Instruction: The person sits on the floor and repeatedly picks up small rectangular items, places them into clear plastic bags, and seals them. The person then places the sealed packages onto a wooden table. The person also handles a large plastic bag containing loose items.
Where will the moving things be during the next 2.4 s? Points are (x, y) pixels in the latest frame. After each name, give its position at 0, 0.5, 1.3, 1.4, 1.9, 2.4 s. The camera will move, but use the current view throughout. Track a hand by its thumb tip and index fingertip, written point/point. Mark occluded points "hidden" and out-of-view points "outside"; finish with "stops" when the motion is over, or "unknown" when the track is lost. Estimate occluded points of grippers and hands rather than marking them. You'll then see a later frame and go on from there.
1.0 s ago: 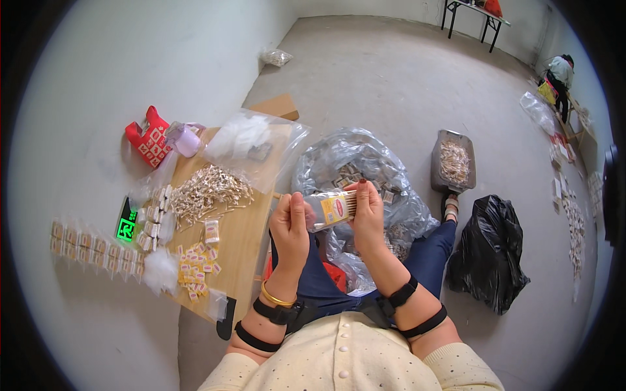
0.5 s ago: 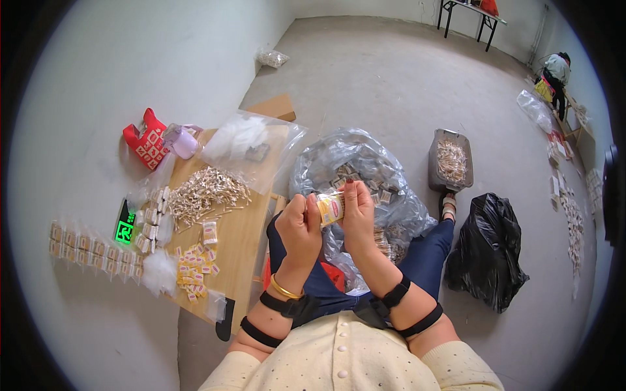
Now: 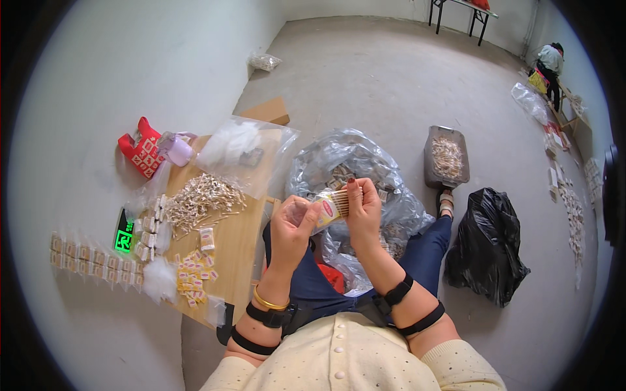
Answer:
small clear plastic bag with yellow label: (318, 212) (292, 231) (290, 244) (286, 245) (249, 258) (231, 288)
bunch of cotton swabs: (341, 202) (379, 239) hidden hidden hidden hidden
left hand: (316, 202)/(313, 213) (281, 226)/(281, 233) (279, 246)/(279, 248) (275, 247)/(275, 249) (241, 263)/(242, 266) (223, 292)/(225, 297)
right hand: (355, 180)/(350, 190) (405, 220)/(410, 217) (314, 237)/(308, 232) (309, 237)/(303, 232) (260, 250)/(257, 248) (235, 282)/(237, 284)

